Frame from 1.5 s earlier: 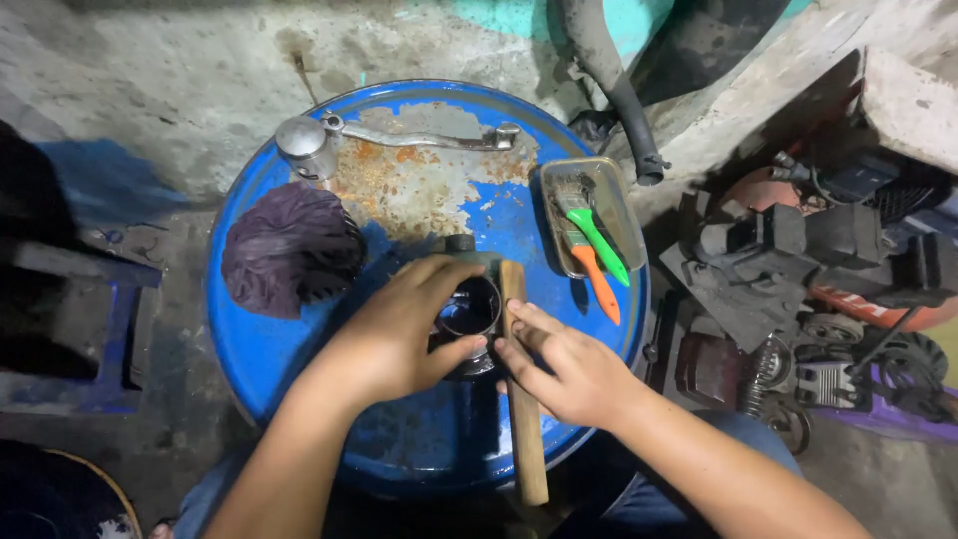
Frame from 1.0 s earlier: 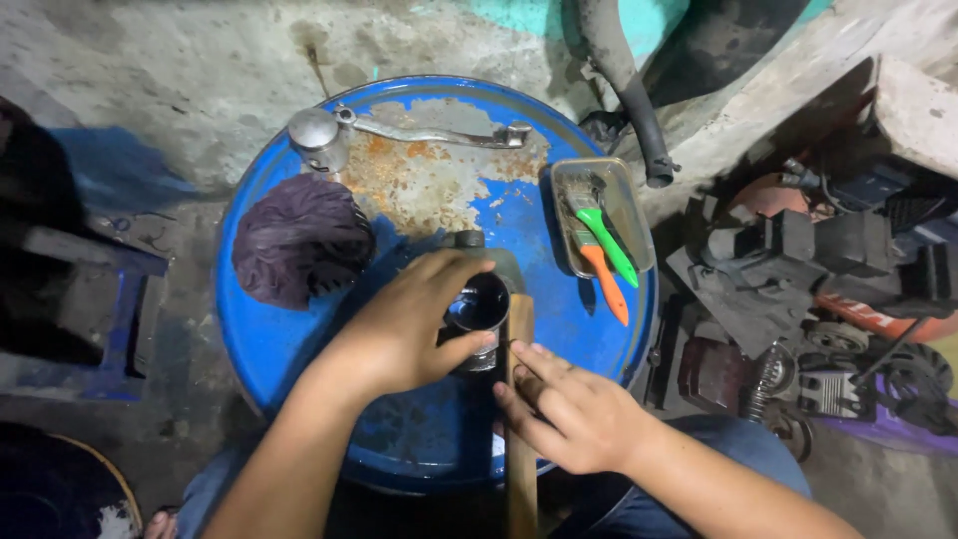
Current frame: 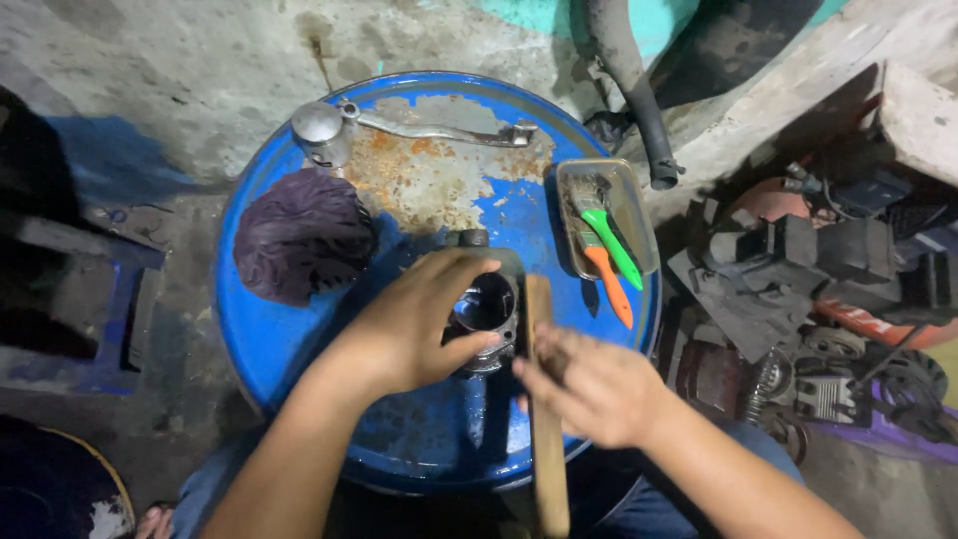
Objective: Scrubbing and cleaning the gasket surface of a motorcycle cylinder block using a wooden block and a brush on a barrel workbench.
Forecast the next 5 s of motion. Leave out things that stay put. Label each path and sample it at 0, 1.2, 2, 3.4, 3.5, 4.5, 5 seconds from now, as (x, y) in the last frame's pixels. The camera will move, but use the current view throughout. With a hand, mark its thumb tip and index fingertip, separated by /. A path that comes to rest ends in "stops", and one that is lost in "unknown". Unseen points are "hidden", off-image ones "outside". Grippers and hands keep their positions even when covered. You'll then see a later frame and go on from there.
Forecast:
wooden-handled wire brush: (545, 404) (536, 402) (533, 403) (547, 400) (542, 338) (531, 393) (542, 349)
right hand: (519, 403)/(518, 366) (513, 392)/(510, 363) (531, 371)/(544, 393) (528, 397)/(544, 366) (531, 349)/(537, 323) (525, 381)/(542, 380) (543, 364)/(534, 327)

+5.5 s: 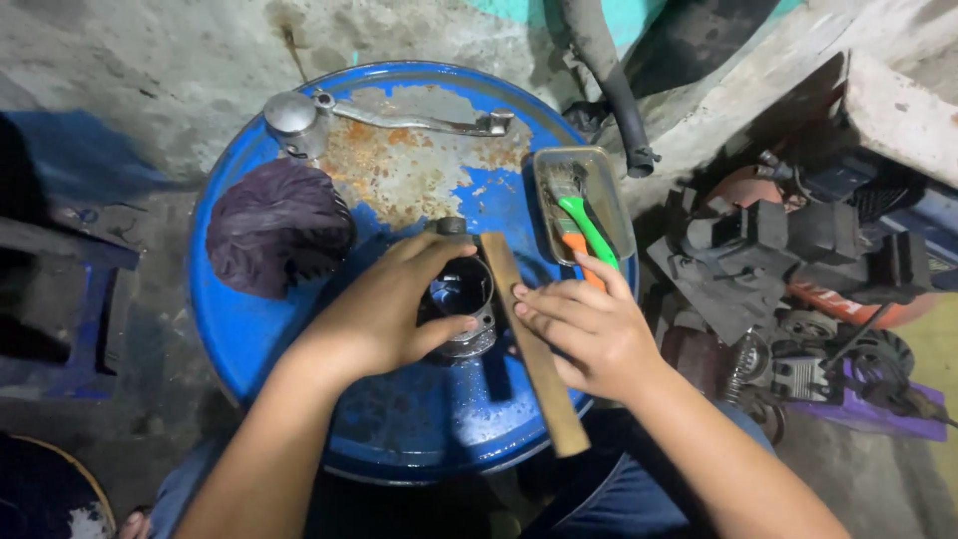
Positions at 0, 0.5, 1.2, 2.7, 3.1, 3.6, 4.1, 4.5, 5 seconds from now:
wooden-handled wire brush: (531, 343) (624, 256) (618, 257) (528, 317) (534, 317) (525, 295) (545, 312) (537, 313) (542, 370)
left hand: (473, 326)/(474, 252) (473, 327)/(475, 255) (495, 314)/(474, 254) (491, 306)/(474, 240) stops
right hand: (536, 332)/(520, 321) (623, 249)/(609, 231) (681, 261)/(611, 222) (509, 376)/(515, 310) (515, 383)/(519, 307) (513, 368)/(511, 293) (532, 375)/(529, 297) (521, 381)/(524, 301) (506, 441)/(521, 355)

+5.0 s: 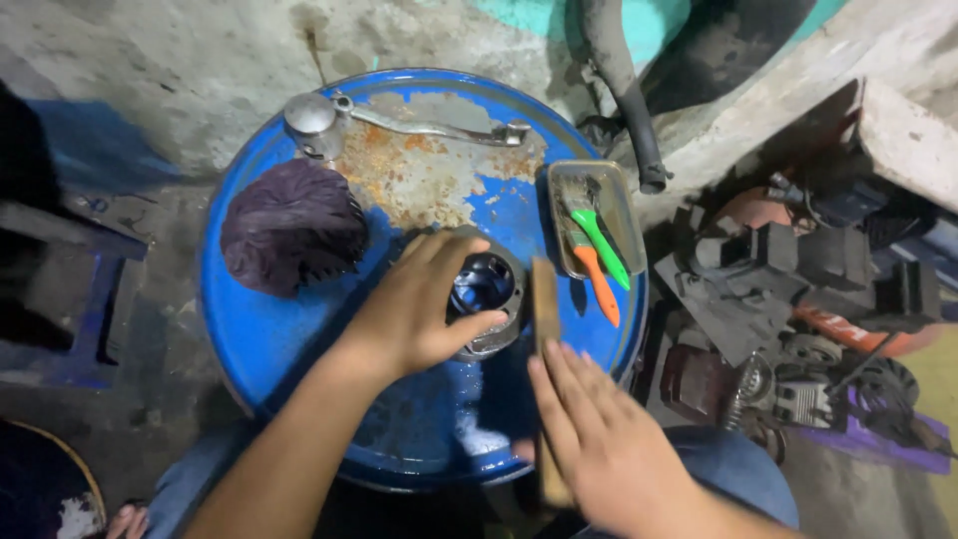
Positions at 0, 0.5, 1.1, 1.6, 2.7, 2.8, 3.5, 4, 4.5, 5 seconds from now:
wooden-handled wire brush: (551, 380) (554, 390) (535, 324) (527, 398) (526, 359) (524, 379) (543, 337) (557, 348) (540, 312) (552, 337)
right hand: (512, 450)/(531, 364) (511, 461)/(538, 371) (505, 392)/(522, 320) (489, 458)/(504, 393) (494, 420)/(505, 386) (479, 447)/(499, 411) (523, 409)/(525, 367) (526, 415)/(530, 368) (527, 383)/(517, 340) (546, 419)/(529, 381)

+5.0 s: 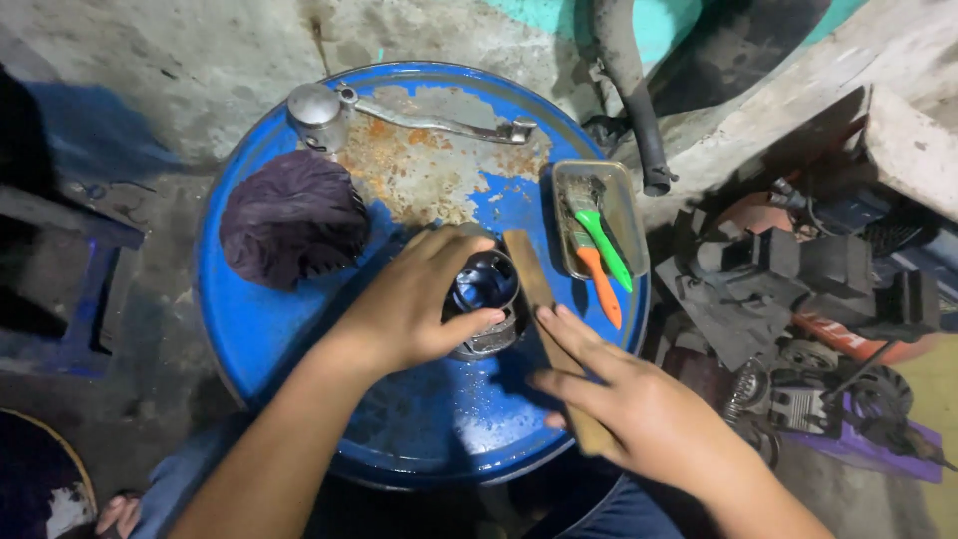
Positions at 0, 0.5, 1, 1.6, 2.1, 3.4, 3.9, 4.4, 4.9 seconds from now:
wooden-handled wire brush: (555, 341) (558, 336) (554, 320) (552, 343) (543, 327) (540, 354) (545, 326) (534, 372) (535, 343)
right hand: (547, 424)/(531, 385) (556, 418)/(537, 379) (547, 403)/(537, 367) (526, 417)/(535, 377) (514, 395)/(523, 355) (517, 420)/(520, 393) (525, 391)/(535, 360) (508, 442)/(512, 413) (526, 410)/(515, 383)

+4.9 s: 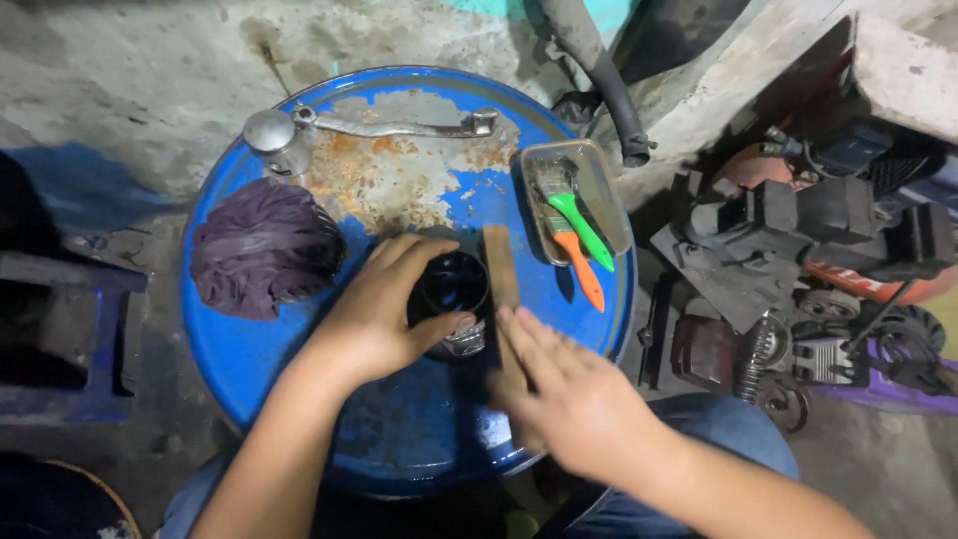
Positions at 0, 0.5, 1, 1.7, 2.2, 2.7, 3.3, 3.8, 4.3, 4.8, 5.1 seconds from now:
wooden-handled wire brush: (510, 337) (512, 320) (518, 355) (514, 350) (516, 313) (510, 328) (514, 336) (511, 323) (514, 366) (478, 370) (466, 409)
right hand: (510, 405)/(495, 380) (507, 390)/(508, 363) (515, 400)/(503, 397) (486, 417)/(500, 389) (496, 373)/(513, 350) (486, 400)/(514, 375) (486, 397)/(495, 347) (483, 390)/(524, 347) (496, 423)/(488, 411) (433, 425)/(458, 425) (416, 487)/(421, 487)

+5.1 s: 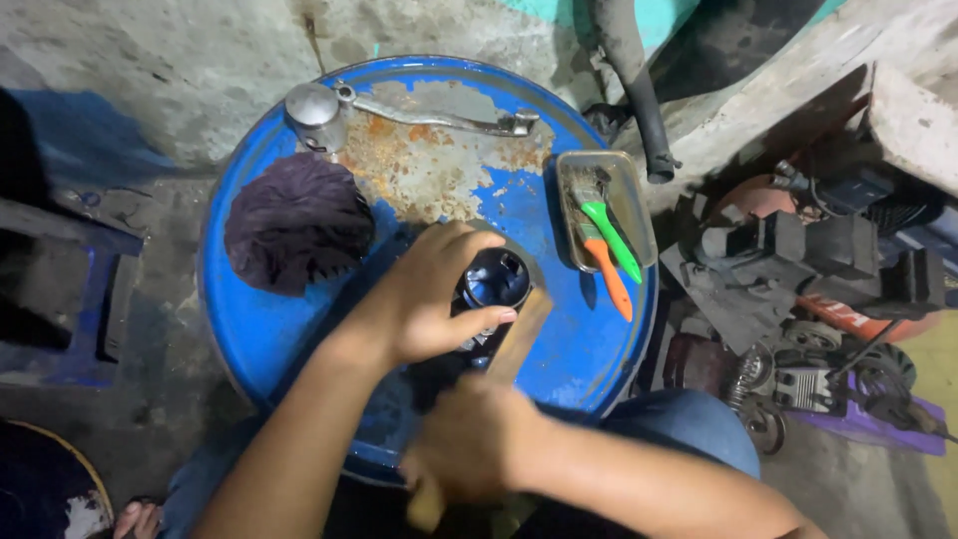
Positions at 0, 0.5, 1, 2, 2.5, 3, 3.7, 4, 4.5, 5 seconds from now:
wooden-handled wire brush: (482, 406) (502, 373) (489, 418) (496, 414) (495, 406) (515, 394) (536, 381) (534, 394) (540, 374) (553, 335)
right hand: (428, 479)/(431, 479) (425, 434)/(465, 421) (405, 493)/(442, 486) (416, 485)/(457, 472) (406, 479)/(453, 462) (474, 466)/(484, 459) (485, 472)/(522, 442) (472, 475)/(511, 456) (530, 479)/(501, 430) (500, 403)/(535, 388)

